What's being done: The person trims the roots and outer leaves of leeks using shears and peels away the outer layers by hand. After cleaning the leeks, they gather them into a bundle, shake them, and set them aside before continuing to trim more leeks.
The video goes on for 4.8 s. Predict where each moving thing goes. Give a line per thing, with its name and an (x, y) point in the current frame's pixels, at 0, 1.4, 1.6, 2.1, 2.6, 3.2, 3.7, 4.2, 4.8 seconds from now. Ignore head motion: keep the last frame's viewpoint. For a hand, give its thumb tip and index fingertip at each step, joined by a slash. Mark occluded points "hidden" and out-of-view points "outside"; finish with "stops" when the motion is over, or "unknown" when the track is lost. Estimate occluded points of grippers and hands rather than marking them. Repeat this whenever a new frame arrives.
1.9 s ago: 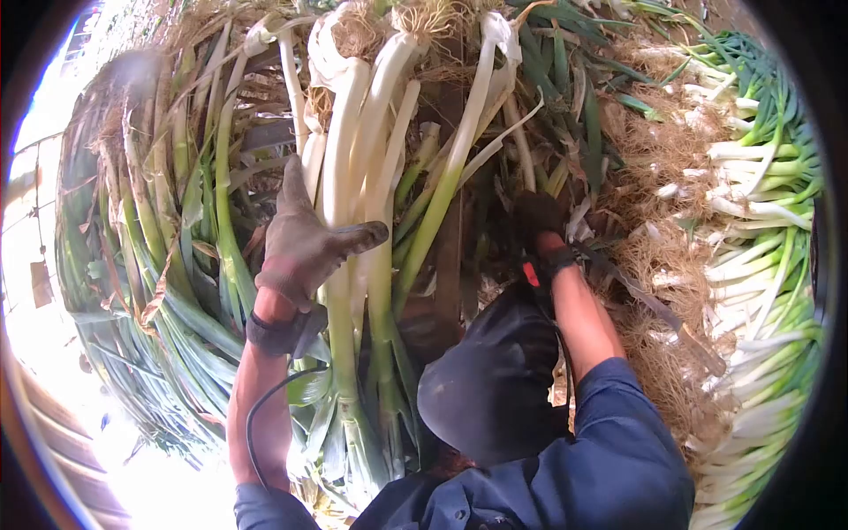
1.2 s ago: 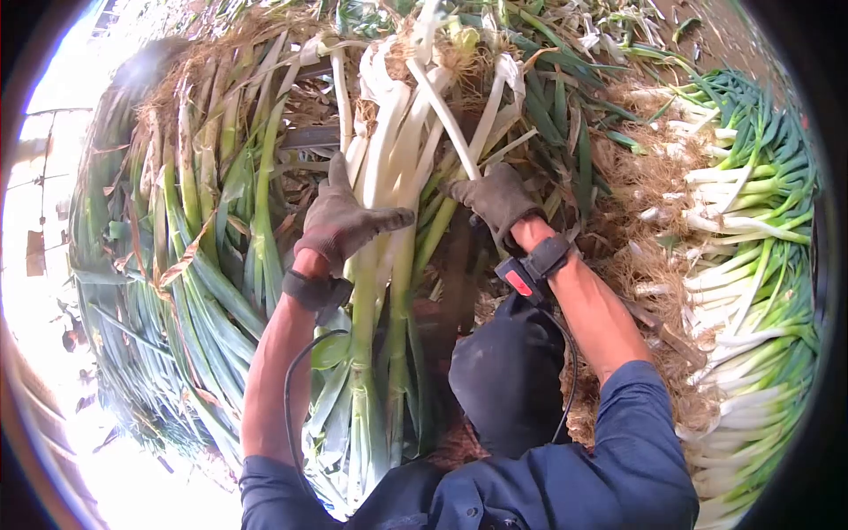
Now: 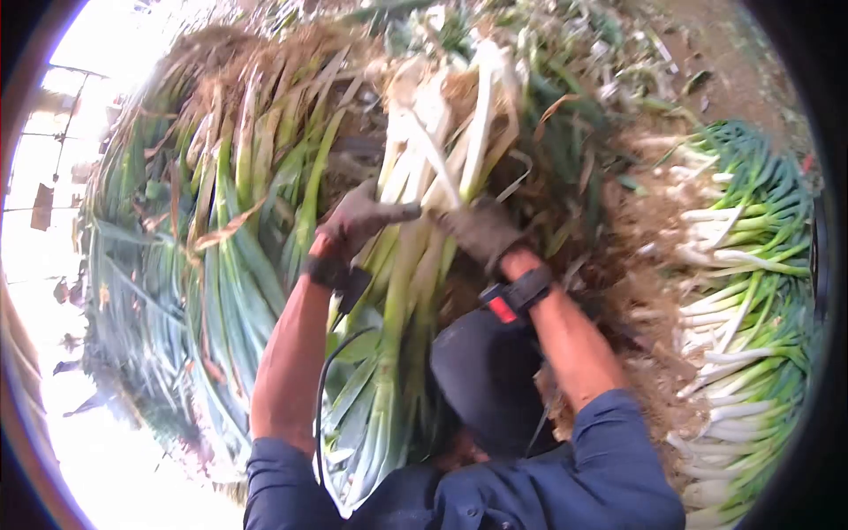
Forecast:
bundle of leeks: (413, 225) (333, 276) (263, 351) hidden (255, 462) (333, 385) (327, 370) (349, 396) (338, 399)
left hand: (413, 214)/(401, 196) (300, 266)/(293, 210) (211, 338)/(191, 271) unknown
right hand: (428, 220)/(446, 217) (325, 244)/(314, 225) (209, 323)/(220, 277) unknown

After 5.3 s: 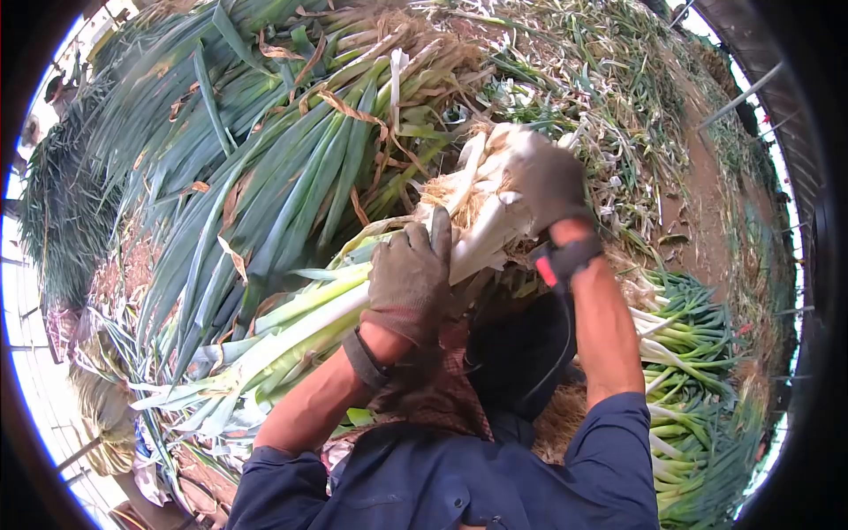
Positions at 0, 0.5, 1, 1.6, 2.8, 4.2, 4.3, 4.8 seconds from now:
bundle of leeks: (404, 265) (397, 283) (408, 286) (407, 297) (398, 327) (384, 342) (383, 344) (391, 341)
left hand: (445, 275)/(442, 208) (432, 289)/(438, 252) (438, 296)/(446, 255) (447, 300)/(456, 261) (456, 321)/(473, 279) (493, 338)/(492, 307) (493, 338)/(487, 308) (488, 338)/(497, 299)
right hand: (526, 153)/(537, 149) (508, 154)/(525, 134) (627, 138)/(633, 138) (637, 171)/(646, 166) (677, 86)/(680, 70) (385, 320)/(400, 298) (378, 310)/(403, 291) (595, 128)/(602, 108)

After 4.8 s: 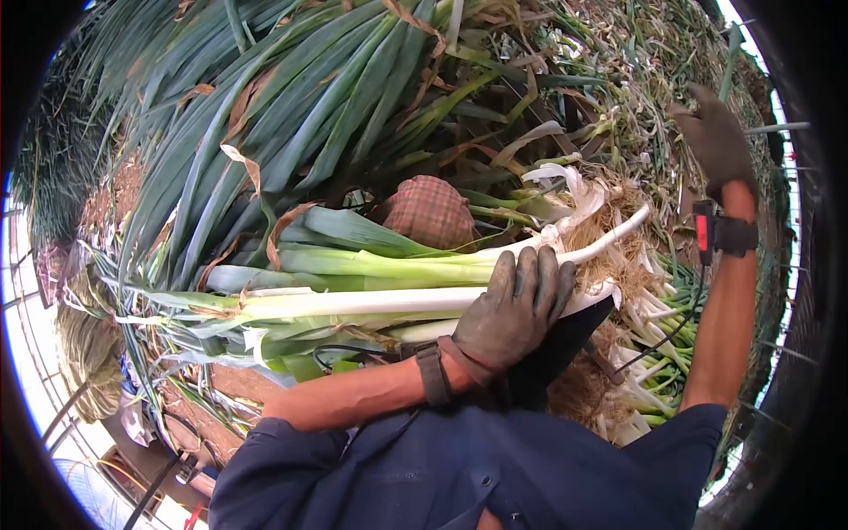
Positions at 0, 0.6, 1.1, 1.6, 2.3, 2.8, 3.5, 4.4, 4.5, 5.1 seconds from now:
bundle of leeks: (431, 289) (428, 292) (401, 294) (398, 291) (502, 256) (456, 273) (450, 274) (471, 254) (479, 249) (440, 216)
left hand: (542, 300)/(561, 259) (542, 310)/(562, 272) (543, 319)/(557, 284) (537, 303)/(555, 264) (510, 285)/(527, 241) (494, 316)/(539, 248) (496, 317)/(534, 253) (482, 297)/(503, 211) (490, 296)/(508, 215) (430, 249)/(434, 162)
right hand: (678, 108)/(685, 91) (506, 231)/(508, 213) (399, 257)/(404, 229) (502, 162)/(513, 154) (325, 273)/(323, 261) (537, 218)/(547, 204) (533, 219)/(492, 199) (653, 163)/(659, 160) (614, 181)/(612, 176) (730, 178)/(746, 173)

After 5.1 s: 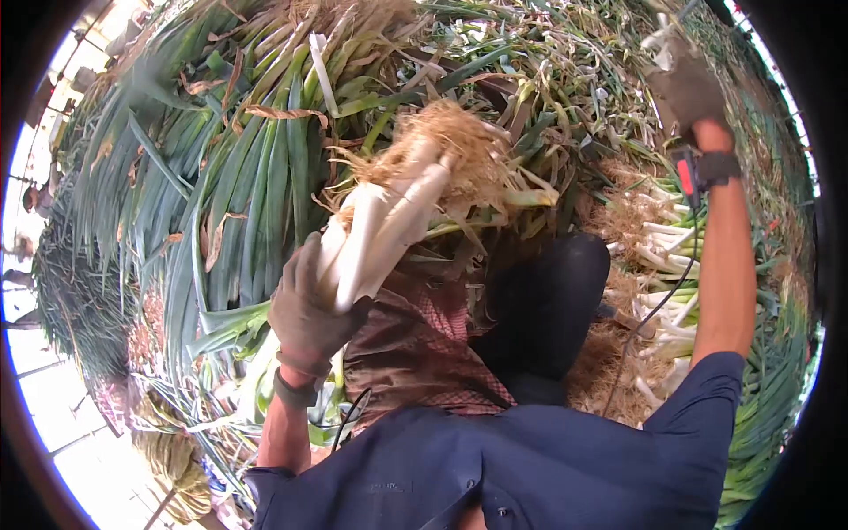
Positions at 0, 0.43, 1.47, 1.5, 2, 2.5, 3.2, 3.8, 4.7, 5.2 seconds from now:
bundle of leeks: (347, 272) (324, 268) (315, 264) (314, 263) (287, 276) (282, 284) (285, 289) (287, 294) (304, 270) (313, 256)
left hand: (358, 298)/(316, 236) (340, 311)/(276, 252) (330, 319)/(267, 267) (328, 320)/(267, 268) (294, 324)/(257, 289) (301, 332)/(258, 299) (300, 330)/(262, 302) (301, 336)/(258, 301) (318, 311)/(270, 263) (328, 299)/(275, 252)
right hand: (647, 63)/(665, 45) (416, 227)/(433, 165) (490, 72)/(489, 72) (520, 53)/(522, 56) (432, 120)/(425, 87) (489, 70)/(489, 72) (411, 179)/(409, 167) (462, 269)/(450, 237) (460, 162)/(473, 146) (526, 113)/(539, 100)

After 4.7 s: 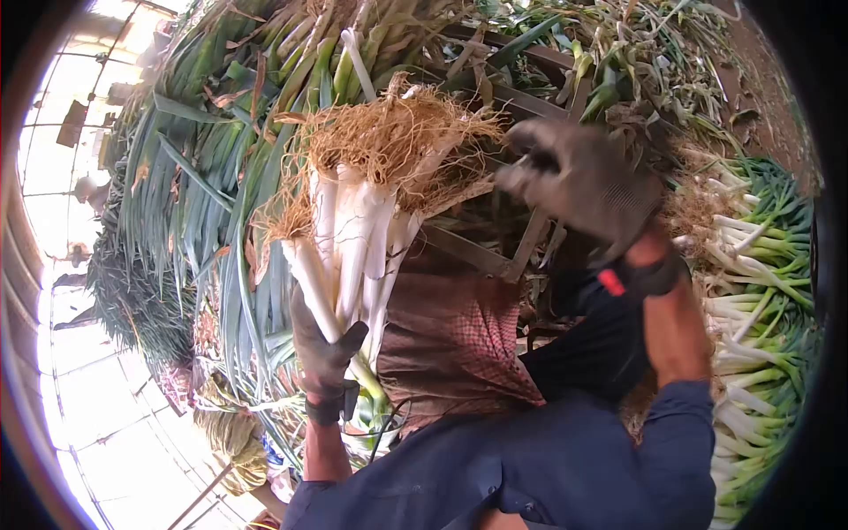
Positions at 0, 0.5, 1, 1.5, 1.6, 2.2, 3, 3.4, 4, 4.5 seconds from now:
bundle of leeks: (347, 285) (355, 272) (358, 278) (370, 272) (374, 272) (360, 271) (354, 278) (355, 285) (352, 313) (361, 301)
left hand: (362, 328)/(313, 279) (371, 316)/(316, 269) (373, 320)/(312, 270) (384, 315)/(324, 264) (383, 316)/(324, 268) (374, 321)/(323, 264) (357, 333)/(328, 279) (365, 328)/(330, 270) (358, 341)/(333, 271) (368, 334)/(332, 263)
right hand: (503, 176)/(522, 148) (582, 103)/(598, 84) (612, 78)/(620, 81) (405, 182)/(416, 166) (470, 97)/(476, 91) (437, 155)/(456, 130) (506, 99)/(504, 93) (526, 201)/(518, 174) (411, 320)/(397, 298) (538, 217)/(534, 171)

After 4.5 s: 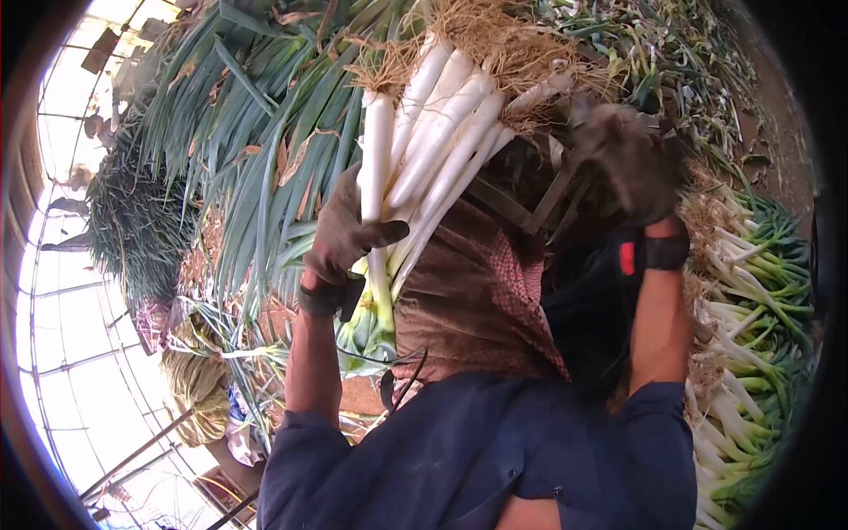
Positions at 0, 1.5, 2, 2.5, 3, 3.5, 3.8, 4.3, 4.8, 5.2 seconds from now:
bundle of leeks: (404, 199) (427, 253) (427, 250) (437, 248) (436, 249) (435, 250) (431, 254) (440, 251) (443, 253) (431, 252)
left hand: (406, 232)/(382, 160) (388, 294)/(363, 284) (391, 272)/(379, 280) (214, 329)/(230, 318) (225, 352)/(213, 350) (360, 314)/(360, 307) (305, 370)/(308, 371) (337, 247)/(324, 262) (288, 359)/(289, 361) (263, 310)/(244, 302)
right hand: (585, 141)/(583, 110) (561, 219)/(532, 161) (559, 222)/(532, 162) (574, 207)/(556, 164) unknown

